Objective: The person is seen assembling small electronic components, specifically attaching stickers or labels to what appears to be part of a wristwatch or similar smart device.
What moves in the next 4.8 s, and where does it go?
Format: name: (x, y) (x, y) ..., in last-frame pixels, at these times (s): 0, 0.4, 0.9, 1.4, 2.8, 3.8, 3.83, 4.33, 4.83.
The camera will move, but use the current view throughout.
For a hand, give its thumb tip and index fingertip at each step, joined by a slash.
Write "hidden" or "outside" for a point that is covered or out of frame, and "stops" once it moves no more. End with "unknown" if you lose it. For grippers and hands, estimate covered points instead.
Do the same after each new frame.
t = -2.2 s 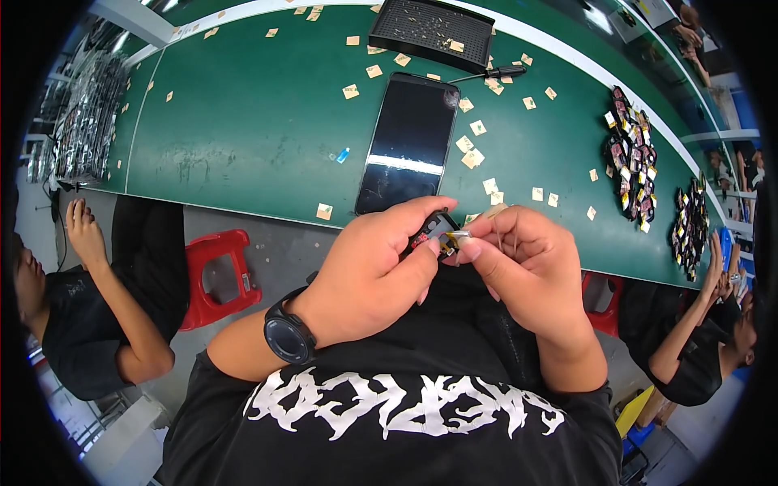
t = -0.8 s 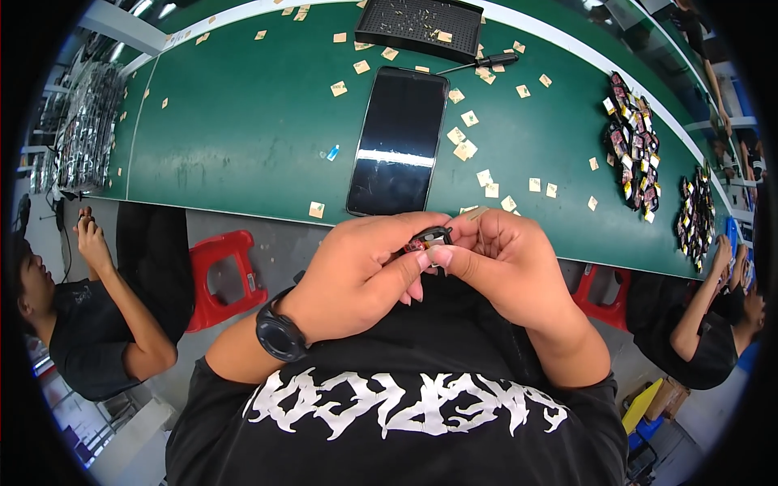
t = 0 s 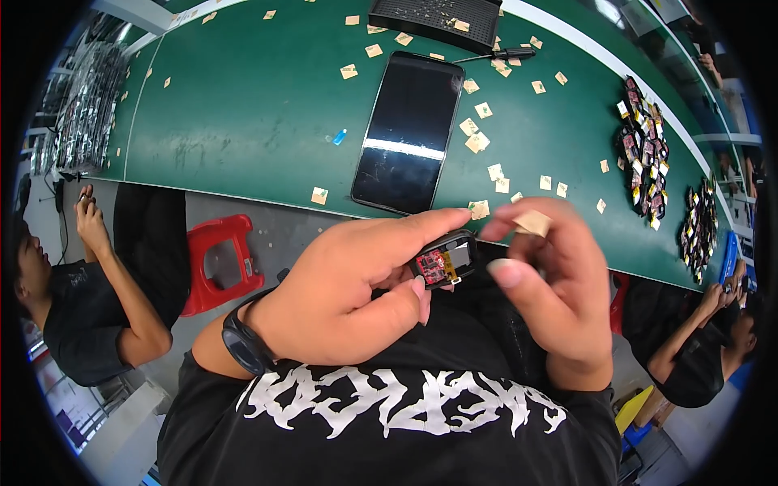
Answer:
metal tweezers: hidden (508, 316) (506, 287) (483, 294) (468, 305) (491, 303) (490, 303) (473, 305) (467, 316)
tan sticker backing square: (532, 222) (520, 329) (466, 304) (444, 311) (431, 318) (448, 314) (448, 313) (432, 315) (427, 328)
left hand: (409, 284)/(458, 215) (413, 280)/(456, 212) (420, 265)/(467, 219) (425, 257)/(474, 225) (433, 260)/(470, 245) (423, 268)/(458, 228) (421, 269)/(458, 228) (398, 281)/(469, 232) (399, 286)/(468, 237)
right hand: (491, 273)/(494, 236) (512, 317)/(500, 285) (516, 304)/(523, 273) (504, 305)/(502, 281) (489, 305)/(490, 301) (504, 311)/(506, 292) (505, 310)/(507, 292) (489, 316)/(490, 296) (487, 325)/(483, 308)

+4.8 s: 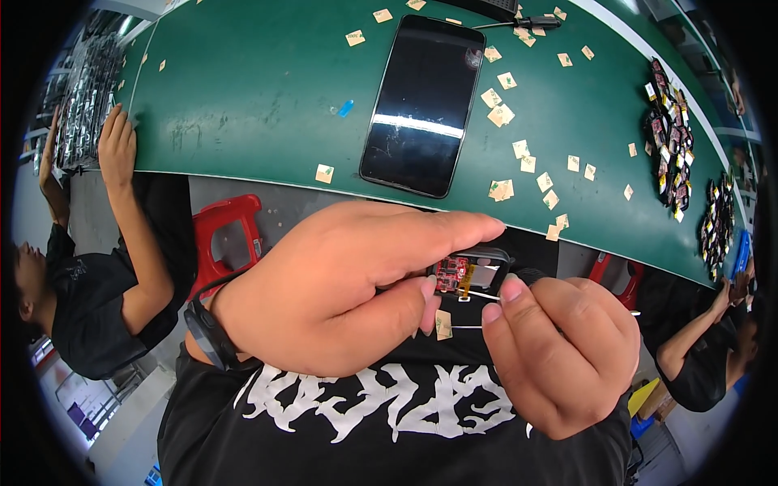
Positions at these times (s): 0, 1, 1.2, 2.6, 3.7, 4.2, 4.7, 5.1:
black smartwatch case with battery: (470, 273) (467, 274) (468, 276) (220, 106) (171, 42) (171, 42) hidden hidden
black smartwatch case with battery: hidden hidden hidden hidden (624, 214) (520, 188) (522, 200) (520, 205)
metal tweezers: (489, 312) (487, 315) (485, 313) (661, 252) (616, 289) (588, 246) (597, 260) (567, 269)
tan sticker backing square: (444, 324) (439, 324) (439, 321) (659, 229) (603, 298) (584, 211) (571, 211) hidden
left hand: (413, 278)/(494, 223) (405, 280)/(487, 228) (412, 280)/(491, 232) (202, 123)/(209, 116) (502, 216)/(518, 181) (510, 206)/(549, 205) (520, 236)/(536, 175) (516, 234)/(527, 178)
right hand: (509, 321)/(508, 305) (505, 321)/(502, 309) (504, 323)/(503, 307) (654, 239)/(659, 234) (615, 250)/(634, 235) (578, 255)/(595, 229) (573, 252)/(582, 233) (548, 251)/(561, 244)

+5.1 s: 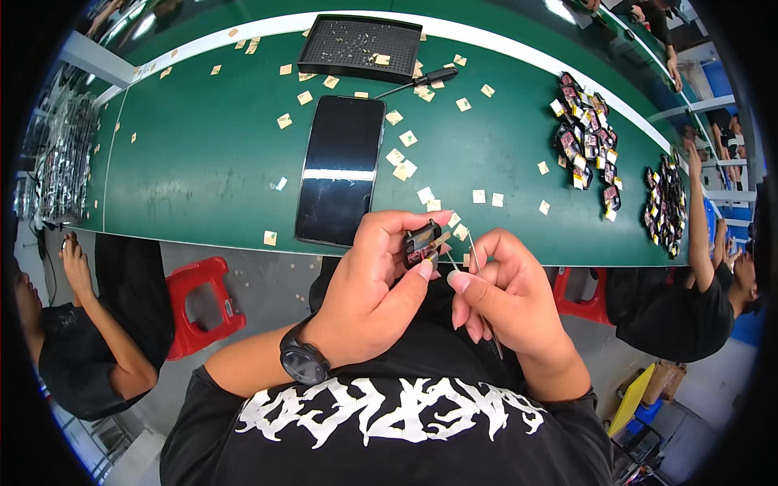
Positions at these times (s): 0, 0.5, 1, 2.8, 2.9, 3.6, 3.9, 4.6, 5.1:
black smartwatch case with battery: (422, 243) (427, 247) (415, 264) (427, 267) (426, 267) (393, 268) (378, 270) (359, 261) (149, 177)
black smartwatch case with battery: (611, 198) (611, 198) (611, 198) (611, 198) (611, 198) (611, 198) (608, 195) (613, 195) (602, 217)
metal tweezers: (479, 288) (477, 282) hidden (492, 270) (497, 268) hidden hidden hidden (631, 229)
tan sticker backing square: (425, 237) (429, 245) hidden (485, 259) (494, 251) hidden hidden hidden hidden
left hand: (424, 267)/(423, 220) (417, 261)/(427, 233) (413, 271)/(425, 235) (415, 284)/(444, 240) (414, 286)/(444, 241) (400, 278)/(409, 238) (376, 289)/(394, 233) (344, 281)/(374, 225) (149, 172)/(144, 162)
right hand: (457, 276)/(471, 268) (449, 274)/(472, 273) (451, 304)/(477, 269) (442, 279)/(450, 269) (441, 279)/(451, 269) (463, 262)/(459, 245) (605, 214)/(612, 203) (608, 210)/(622, 205) (610, 227)/(613, 223)

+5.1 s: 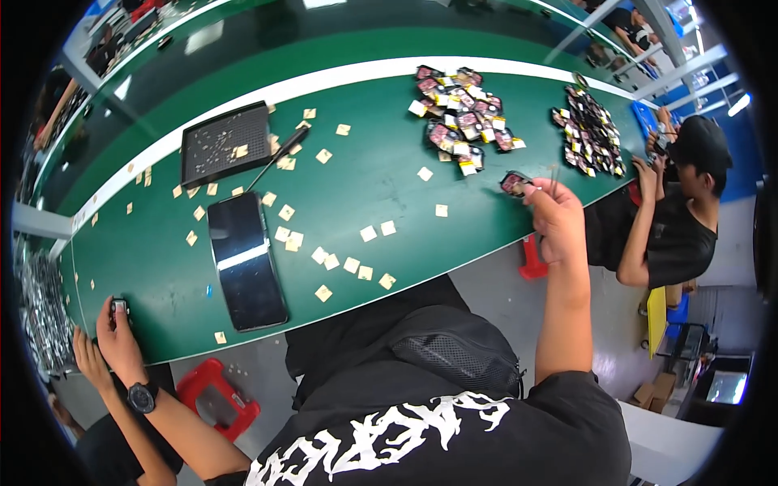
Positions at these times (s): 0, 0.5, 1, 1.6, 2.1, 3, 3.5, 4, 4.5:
black smartwatch case with battery: (119, 310) (125, 326) stops
black smartwatch case with battery: (515, 185) (315, 315) (262, 314) (278, 305) (266, 322) (260, 334) (265, 330) (269, 333) (266, 337)
metal tweezers: (553, 180) (417, 269) (397, 277) (374, 286) (380, 284) (392, 282) (378, 272) (394, 301) (367, 330)
tan sticker backing square: hidden (400, 243) hidden hidden hidden (367, 277) (355, 259) hidden hidden
tan sticker backing square: hidden hidden hidden hidden (322, 291) (320, 301) (314, 300) (311, 305) hidden
left hand: (117, 307)/(110, 298) (340, 321)/(337, 267) (308, 311)/(292, 278) (311, 307)/(297, 295) (315, 317)/(300, 283) (311, 323)/(312, 281) (308, 316)/(306, 283) (306, 321)/(303, 286) (303, 327)/(300, 297)
right hand: (530, 188)/(532, 183) (381, 300)/(373, 284) (351, 317)/(345, 313) (353, 304)/(370, 293) (361, 316)/(376, 302) (373, 307)/(383, 293) (362, 279)/(341, 257) (378, 261)/(373, 295) (338, 324)/(349, 317)

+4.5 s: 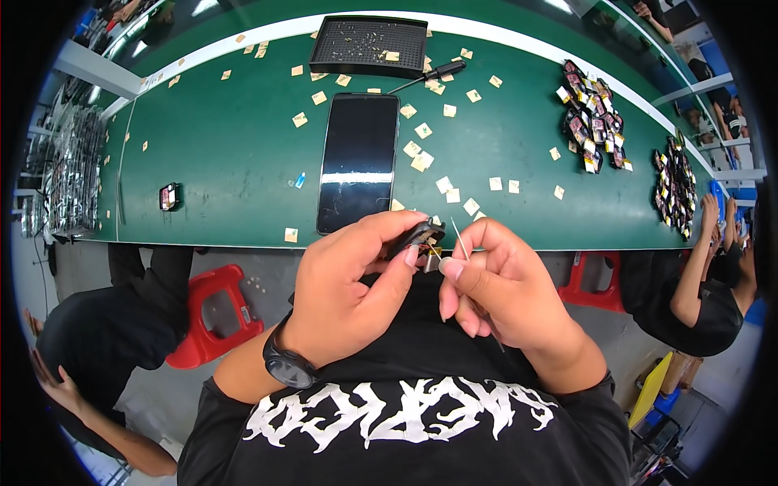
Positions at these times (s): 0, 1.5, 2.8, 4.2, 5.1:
black smartwatch case with battery: (417, 238) (421, 238) (416, 247) (425, 247) (429, 250)
metal tweezers: (474, 277) (478, 270) (486, 278) (492, 256) (502, 281)
tan sticker backing square: hidden hidden (464, 249) (474, 230) (484, 261)
left hand: (408, 252)/(417, 219) (407, 254)/(416, 219) (411, 257)/(413, 221) (422, 260)/(431, 228) (426, 255)/(437, 237)
right hand: (449, 261)/(457, 259) (451, 268)/(464, 262) (448, 299)/(469, 264) (456, 256)/(457, 244) (461, 272)/(459, 256)

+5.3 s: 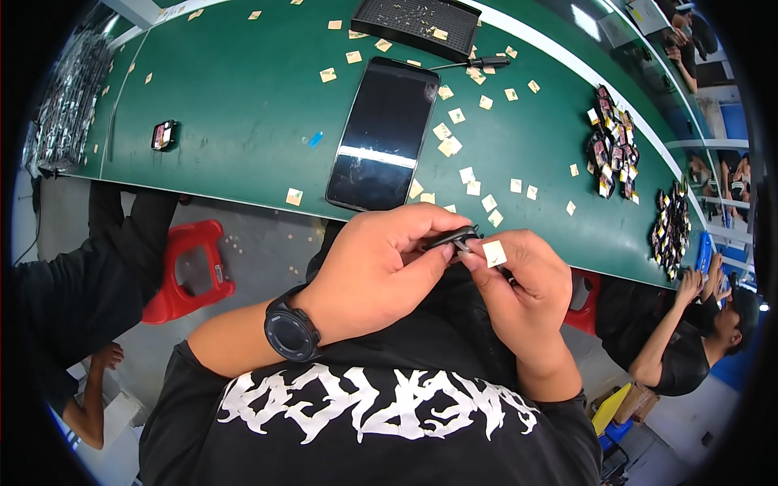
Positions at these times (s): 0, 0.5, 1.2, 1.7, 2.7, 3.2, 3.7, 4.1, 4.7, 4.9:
black smartwatch case with battery: (451, 238) (453, 252) (438, 233) (461, 249) (454, 228) (431, 200) (490, 109) (655, 93) (673, 37) (687, 51)
metal tweezers: (508, 277) (492, 282) (470, 289) (521, 301) hidden hidden hidden hidden hidden hidden
tan sticker backing square: (495, 253) (479, 258) (456, 266) (504, 286) hidden hidden hidden hidden hidden hidden
left hand: (441, 254)/(459, 228) (439, 271)/(461, 242) (439, 250)/(450, 216) (441, 258)/(478, 213) (447, 245)/(474, 205) (427, 209)/(446, 177) (481, 127)/(503, 88) (638, 95)/(667, 74) (660, 45)/(685, 34) (668, 53)/(697, 41)
right hand: (471, 263)/(475, 249) (466, 254)/(474, 232) (463, 270)/(456, 230) (473, 276)/(477, 243) (530, 274)/(532, 256) (632, 312)/(641, 280) (704, 356)/(727, 305) (616, 269)/(615, 259) (634, 256)/(626, 252) (617, 257)/(612, 253)

